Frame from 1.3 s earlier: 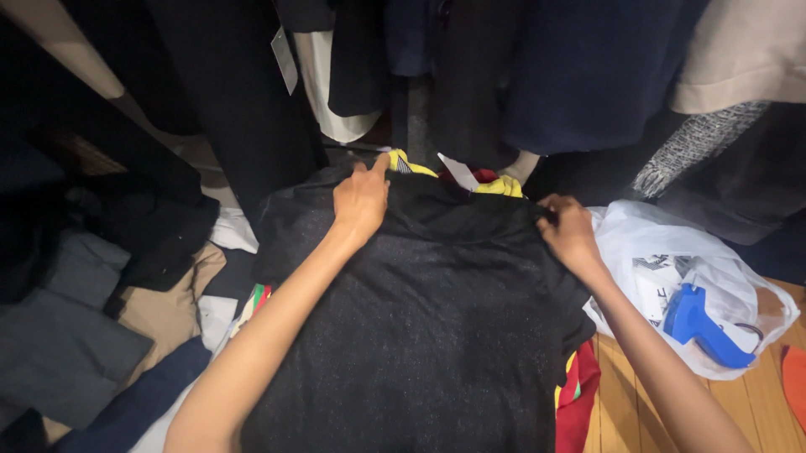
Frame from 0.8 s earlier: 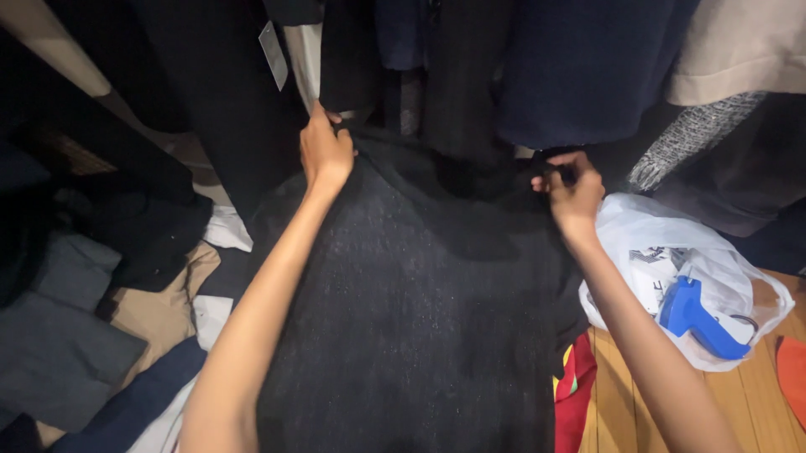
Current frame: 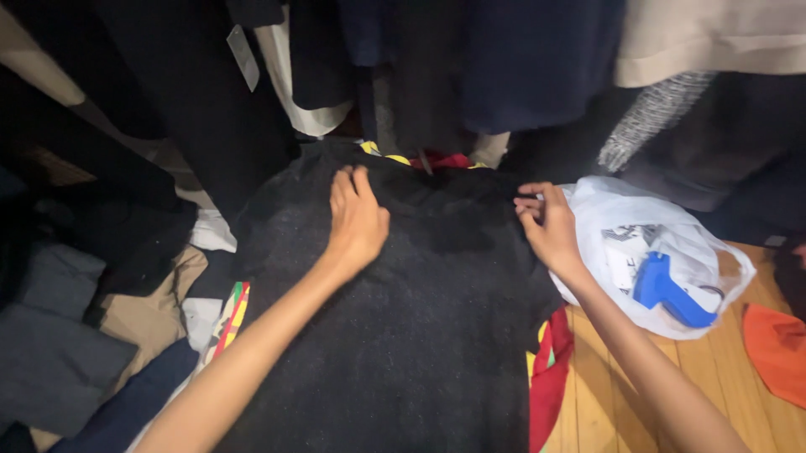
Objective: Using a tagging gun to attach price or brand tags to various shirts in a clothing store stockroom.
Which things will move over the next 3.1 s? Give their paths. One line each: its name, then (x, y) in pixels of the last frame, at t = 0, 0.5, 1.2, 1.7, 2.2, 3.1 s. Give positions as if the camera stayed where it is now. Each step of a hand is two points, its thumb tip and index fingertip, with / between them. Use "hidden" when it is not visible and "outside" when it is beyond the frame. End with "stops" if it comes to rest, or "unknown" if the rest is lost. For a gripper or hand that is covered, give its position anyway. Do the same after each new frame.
black t-shirt: (390, 308) (371, 317) (371, 338) (370, 344) (375, 353) (385, 361)
left hand: (379, 213)/(362, 170) (504, 323)/(482, 270) (505, 325)/(478, 272) (506, 329)/(481, 272) (508, 341)/(486, 280) (514, 346)/(492, 288)
right hand: (521, 208)/(524, 190) (539, 297)/(539, 310) (617, 298)/(603, 276) (557, 359)/(546, 334) (552, 347)/(545, 300) (643, 380)/(610, 338)

